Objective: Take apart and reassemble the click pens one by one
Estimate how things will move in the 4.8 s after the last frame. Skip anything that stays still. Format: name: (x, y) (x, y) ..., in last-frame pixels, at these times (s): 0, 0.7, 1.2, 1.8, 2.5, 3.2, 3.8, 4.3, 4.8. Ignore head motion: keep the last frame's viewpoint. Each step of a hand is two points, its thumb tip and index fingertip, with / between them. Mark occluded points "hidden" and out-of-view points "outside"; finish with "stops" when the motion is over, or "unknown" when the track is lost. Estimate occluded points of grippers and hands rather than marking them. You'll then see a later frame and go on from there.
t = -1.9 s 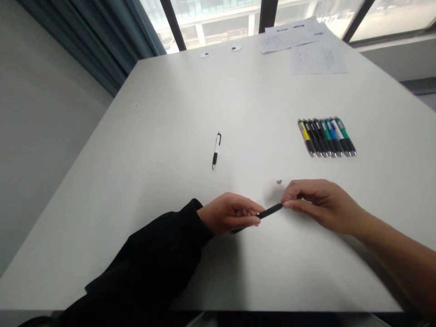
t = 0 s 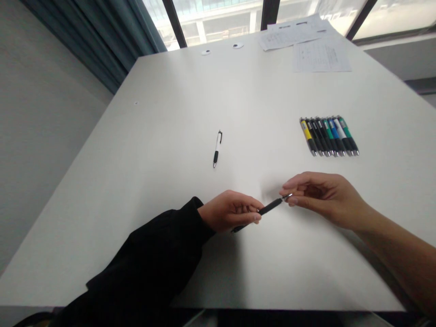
black click pen: (260, 213) (261, 215) (260, 215) (261, 215) (259, 186) (258, 198) (257, 199) (253, 173) (297, 137)
silver cone pen tip: (286, 196) (284, 205) (284, 203) (284, 207) hidden hidden hidden hidden hidden
left hand: (267, 221)/(266, 218) (266, 223)/(266, 221) (265, 222)/(266, 220) (263, 223)/(264, 221) (241, 174)/(241, 168) (257, 184)/(258, 159) (258, 185)/(257, 163) (244, 172)/(229, 149) (225, 167)/(220, 160)
right hand: (289, 203)/(284, 190) (283, 198)/(294, 214) (282, 206)/(285, 208) (282, 204)/(292, 217) (280, 200)/(287, 217) (265, 217)/(260, 217) (264, 215)/(261, 218) (269, 196)/(277, 207) (301, 155)/(305, 165)

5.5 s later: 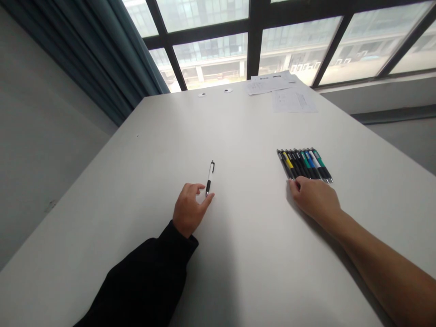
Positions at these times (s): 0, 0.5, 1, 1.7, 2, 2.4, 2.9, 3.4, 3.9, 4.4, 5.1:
white click pen with black grip: (210, 178) (217, 181) (251, 203) (251, 200) (252, 201) (252, 204) (252, 205) (253, 204) stops
left hand: (210, 193)/(204, 188) (206, 191)/(206, 191) (229, 209)/(230, 206) (226, 202)/(225, 204) (225, 201)/(225, 209) (226, 201)/(224, 214) (225, 200)/(221, 219) (228, 201)/(226, 216) (229, 203)/(227, 210) (229, 204)/(227, 207) (230, 207)/(228, 206)
right hand: (290, 181)/(296, 191) (290, 182)/(296, 195) (278, 202)/(276, 200) (276, 200)/(277, 204) (276, 200)/(279, 211) (277, 199)/(282, 215) (276, 199)/(286, 219) (278, 198)/(289, 217) (278, 199)/(284, 215) (277, 200)/(284, 213) (277, 200)/(280, 207)

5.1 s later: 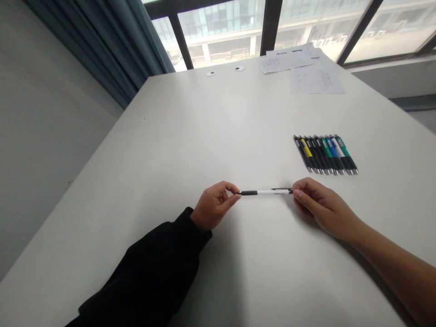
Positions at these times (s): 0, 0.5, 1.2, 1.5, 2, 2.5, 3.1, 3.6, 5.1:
white click pen with black grip: (266, 192) (265, 192) (266, 193) (266, 192) (264, 193) (249, 197) (250, 225) (245, 220) (243, 221)
left hand: (241, 196)/(238, 194) (241, 198)/(238, 196) (242, 200)/(238, 198) (242, 198)/(238, 196) (239, 189)/(237, 200) (242, 189)/(243, 189) (264, 215)/(275, 212) (270, 226)/(270, 217) (266, 219)/(268, 228)
right hand: (294, 192)/(295, 199) (292, 192)/(292, 195) (295, 191)/(291, 190) (294, 191)/(292, 192) (292, 192)/(300, 211) (278, 207)/(284, 231) (278, 206)/(289, 230) (274, 208)/(287, 234) (274, 219)/(275, 220)

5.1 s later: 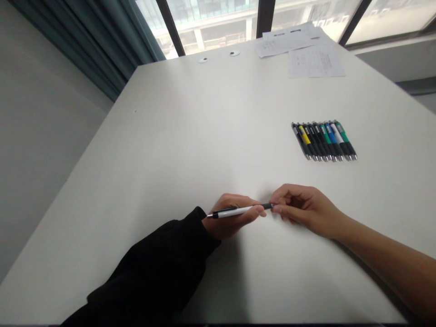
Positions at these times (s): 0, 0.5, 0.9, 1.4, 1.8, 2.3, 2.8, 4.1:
white click pen with black grip: (240, 211) (241, 210) (241, 210) (237, 204) (232, 201) (234, 201) (231, 199) (226, 186)
silver cone pen tip: (274, 205) (273, 206) (274, 205) (272, 201) (277, 193) (275, 184) stops
thin ink refill: hidden hidden hidden hidden (266, 198) (269, 198) (271, 198) (272, 191)
left hand: (263, 208)/(265, 217) (263, 208)/(265, 217) (265, 211)/(271, 206) (260, 203)/(263, 198) (256, 199)/(257, 197) (257, 200)/(259, 198) (256, 200)/(255, 197) (243, 180)/(248, 186)
right hand: (272, 208)/(273, 209) (274, 208)/(274, 207) (273, 205)/(269, 203) (272, 206)/(274, 203) (277, 199)/(276, 198) (277, 199)/(271, 191) (286, 202)/(288, 208) (292, 195)/(303, 203)

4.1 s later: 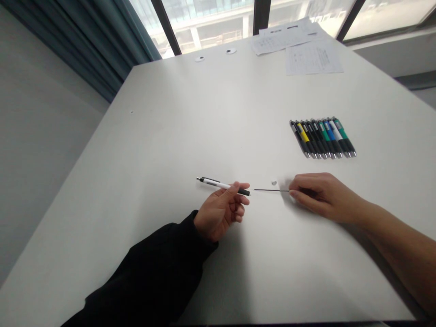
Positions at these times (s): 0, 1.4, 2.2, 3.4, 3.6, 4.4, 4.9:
white click pen with black grip: (224, 186) (230, 210) (228, 210) (244, 209) (243, 207) (246, 221) (248, 218)
thin ink refill: (271, 190) (262, 200) (257, 197) stops
left hand: (241, 180)/(247, 186) (254, 200)/(253, 201) (232, 197)/(251, 199) (250, 210)/(254, 208) (249, 208)/(253, 205) (243, 200)/(238, 200) (250, 220)/(241, 214)
right hand: (292, 194)/(303, 202) (280, 205)/(279, 205) (276, 200)/(274, 198) (286, 195)/(282, 196) (285, 195)/(280, 196) (287, 193)/(285, 194) (287, 196)/(284, 197)

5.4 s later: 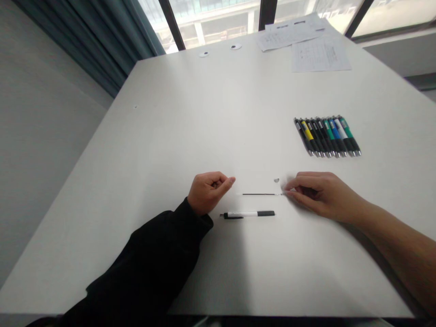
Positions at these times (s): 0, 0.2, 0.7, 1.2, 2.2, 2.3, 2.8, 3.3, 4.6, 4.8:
white click pen with black grip: (248, 214) (248, 214) (248, 214) (248, 214) (243, 193) (236, 189) (243, 202) (251, 228) stops
thin ink refill: (259, 193) (259, 193) (259, 193) (259, 193) (258, 199) (259, 198) (278, 175) (289, 185) (296, 188) (291, 190)
left hand: (236, 179)/(229, 190) (235, 179)/(229, 190) (235, 179)/(229, 190) (236, 181)/(230, 191) (245, 197)/(244, 198) (234, 186)/(238, 190) (242, 205)/(248, 192) (252, 233)/(263, 224) (254, 235)/(266, 228) (257, 232)/(265, 225)
right hand: (290, 194)/(287, 195) (290, 195)/(285, 195) (290, 195)/(285, 195) (290, 195)/(285, 193) (277, 199)/(274, 199) (277, 199)/(276, 200) (297, 185)/(298, 185) (315, 177)/(314, 176) (311, 166)/(311, 171) (307, 173)/(306, 177)

